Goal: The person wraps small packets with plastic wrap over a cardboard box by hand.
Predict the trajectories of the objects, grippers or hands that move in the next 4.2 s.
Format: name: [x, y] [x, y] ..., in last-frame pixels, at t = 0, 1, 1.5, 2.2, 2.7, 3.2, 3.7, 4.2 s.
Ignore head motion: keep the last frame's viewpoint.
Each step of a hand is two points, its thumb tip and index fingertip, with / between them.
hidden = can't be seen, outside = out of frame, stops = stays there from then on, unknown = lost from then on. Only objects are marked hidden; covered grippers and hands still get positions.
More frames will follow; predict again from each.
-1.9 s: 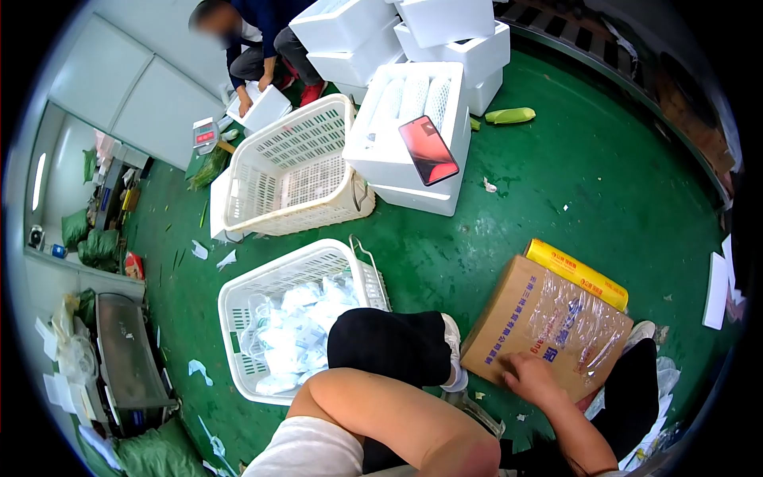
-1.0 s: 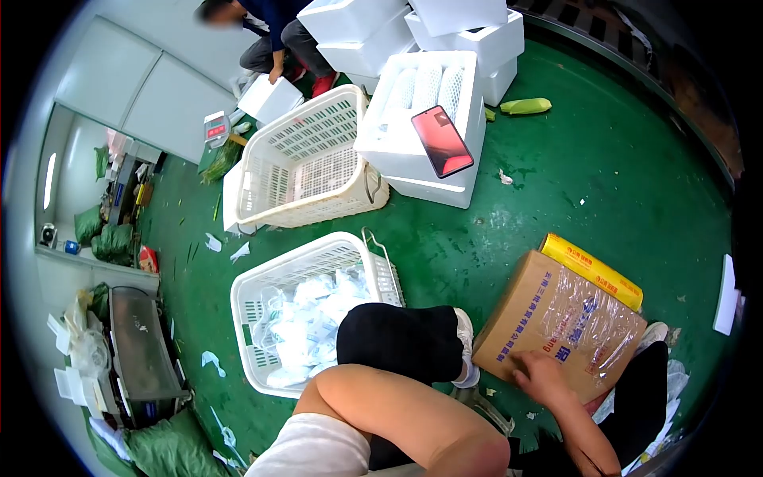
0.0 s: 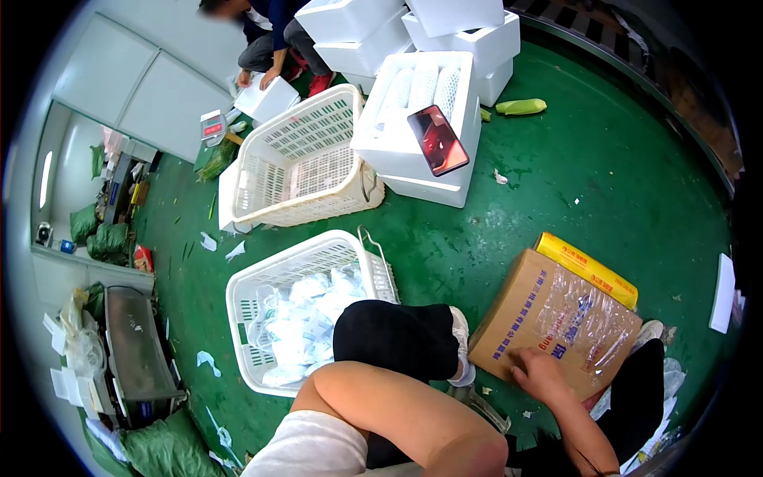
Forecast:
left hand: [442, 408]/outside [478, 386]/[466, 450] [486, 387]/[485, 441] [495, 384]/[508, 425] [501, 381]/[526, 409] [506, 383]/[544, 398] [512, 381]/[561, 383] [513, 378]/[575, 369]

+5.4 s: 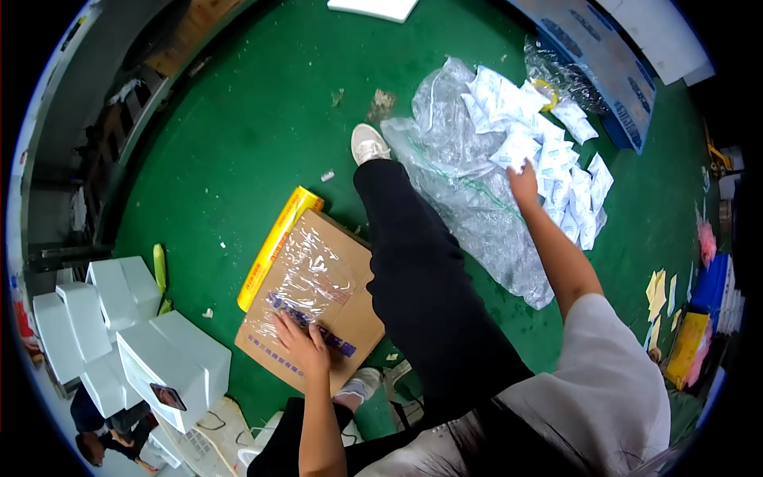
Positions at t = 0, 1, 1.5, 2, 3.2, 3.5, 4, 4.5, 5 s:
white ice packet: [515, 150] [467, 98] [281, 300] [283, 297] [309, 352] [319, 347] [291, 357] [315, 338] [342, 376]
clear plastic wrap sheet: [310, 273] [306, 284] [306, 288] [312, 281] [296, 298] [307, 287] [301, 281] [291, 285] [307, 279]
left hand: [314, 329]/[284, 315] [273, 347]/[272, 350] [284, 348]/[290, 350] [288, 347]/[293, 346] [311, 362]/[293, 349] [296, 330]/[297, 326] [294, 299]/[290, 288] [309, 303]/[302, 280] [305, 310]/[302, 290]
right hand: [507, 169]/[525, 160] [477, 126]/[470, 114] [292, 334]/[255, 326] [338, 296]/[346, 286] [321, 360]/[295, 343] [320, 352]/[296, 331] [309, 364]/[281, 352] [301, 345]/[306, 329] [349, 388]/[359, 373]

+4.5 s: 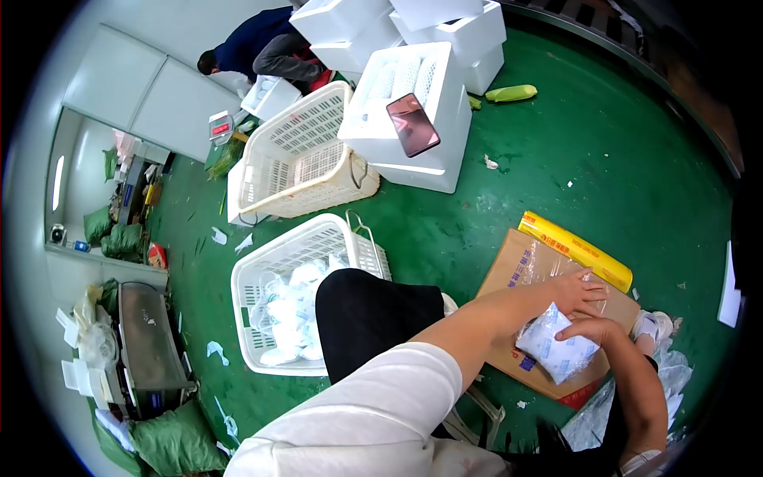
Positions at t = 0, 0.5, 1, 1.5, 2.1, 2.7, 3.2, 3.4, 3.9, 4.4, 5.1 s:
white ice packet: [557, 343] [534, 385] [517, 442] [501, 421] [297, 361] hidden hidden hidden hidden hidden hidden
white ice packet: hidden hidden hidden hidden hidden [661, 418] [678, 410] [660, 339] [564, 304] [564, 304] [561, 322]
clear plastic wrap sheet: [560, 280] [569, 299] [560, 306] [561, 304] [561, 304] [561, 304] [556, 309] [561, 306] [560, 313] [550, 332] [565, 311]
left hand: [577, 325]/[598, 318] [579, 329]/[596, 324] [569, 336]/[575, 317] [492, 398]/[504, 400] [273, 320]/[286, 311] [494, 315]/[493, 301] [520, 291]/[505, 281] [523, 293]/[516, 290] [514, 312]/[515, 316] [486, 322]/[483, 325] [545, 359]/[556, 335]
right hand: [558, 337]/[552, 324] [524, 395]/[520, 389] [522, 445]/[517, 428] [536, 464]/[565, 423] outside [644, 442]/[669, 434] unknown

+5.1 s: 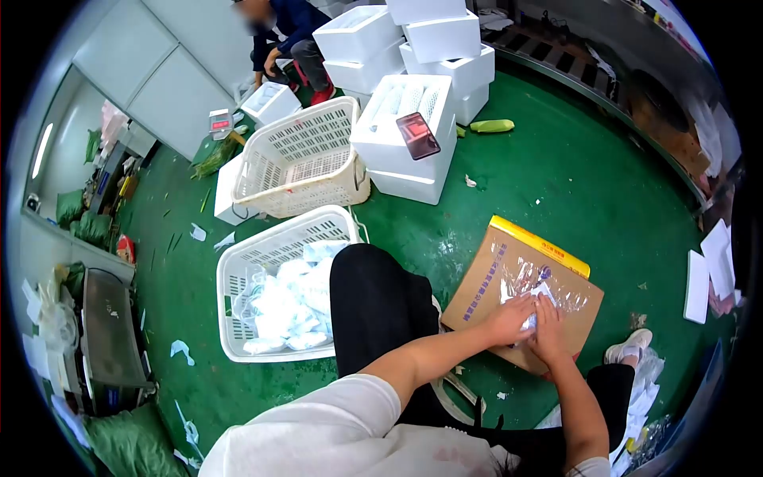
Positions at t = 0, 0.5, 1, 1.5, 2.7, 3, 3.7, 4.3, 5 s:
white ice packet: [535, 308] [525, 324] [523, 306] [534, 328] [521, 377] [446, 351] [483, 329] [485, 322] [507, 323]
clear plastic wrap sheet: [540, 290] [528, 284] [534, 278] [523, 267] [536, 283] stops
left hand: [528, 327]/[536, 305] [530, 293]/[530, 280] [517, 280]/[515, 277] [543, 299]/[555, 296] [504, 331]/[526, 343] [403, 310]/[439, 321] [458, 303]/[505, 305] [485, 321]/[486, 303] [488, 343]/[512, 315]
right hand: [531, 334]/[538, 302] [533, 313]/[533, 308] [529, 313]/[533, 287] [526, 320]/[522, 313] [555, 372]/[548, 335] [483, 358]/[473, 337] [487, 381]/[510, 348] [502, 338]/[506, 338] [539, 306]/[544, 305]

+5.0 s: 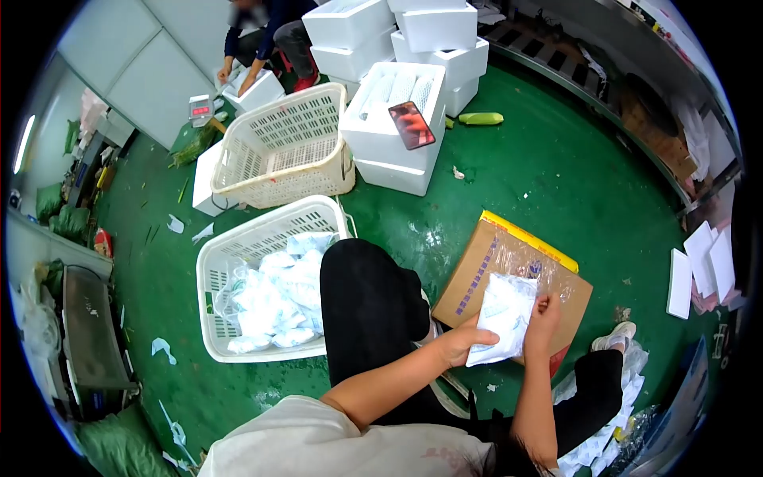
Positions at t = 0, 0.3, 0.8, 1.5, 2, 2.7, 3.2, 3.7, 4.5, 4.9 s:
white ice packet: [504, 317] [514, 318] [517, 408] [540, 269] [534, 271] [526, 317] [520, 310] [531, 296] [532, 308] [497, 390]
clear plastic wrap sheet: [528, 272] [528, 272] [528, 272] [536, 292] [524, 289] [527, 280] [526, 274] [522, 266] [517, 259] [525, 278]
left hand: [494, 340]/[513, 310] [507, 344]/[518, 312] [518, 396]/[535, 385] [538, 278]/[558, 275] [490, 286]/[487, 282] [521, 303]/[524, 301] [521, 285]/[523, 279] [522, 275]/[522, 275] [534, 291]/[549, 282] [532, 298]/[548, 283]
right hand: [536, 301]/[541, 299] [537, 343]/[529, 331] [631, 402]/[624, 393] [571, 333]/[579, 332] [563, 319]/[562, 328] [528, 323]/[537, 310] [525, 325]/[528, 299] [537, 306]/[540, 278] [522, 314]/[511, 297] [483, 382]/[481, 384]

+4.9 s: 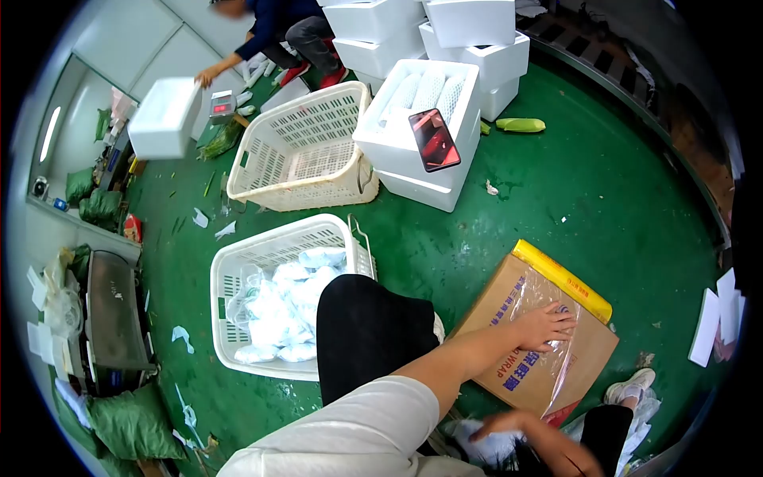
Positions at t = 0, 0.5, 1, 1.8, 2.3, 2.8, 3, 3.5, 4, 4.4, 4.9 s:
white ice packet: [489, 444] [492, 468] [481, 472] [373, 387] hidden hidden hidden hidden hidden hidden hidden
white ice packet: hidden hidden hidden hidden [602, 444] [602, 444] [595, 453] [638, 376] [556, 330] [556, 330] [549, 371]
clear plastic wrap sheet: [548, 322] [548, 328] [548, 328] [548, 328] [548, 328] [548, 328] [548, 328] [552, 335] [550, 340] [540, 339] [557, 340]
left hand: [549, 351]/[570, 337] [529, 416]/[532, 394] [497, 465]/[488, 445] [311, 386]/[361, 369] [297, 300]/[316, 294] [495, 345]/[493, 330] [492, 332]/[480, 317] [515, 330]/[507, 330] [505, 325]/[500, 326] [503, 331]/[498, 336] [531, 364]/[536, 357]
right hand: [477, 434]/[478, 430] [516, 452]/[500, 444] outside/[525, 466] [498, 459]/[534, 448] outside [604, 444]/[600, 459] [592, 459]/[593, 463] [625, 429]/[660, 398] [579, 370]/[599, 366] [561, 385]/[560, 392] [574, 373]/[570, 373]

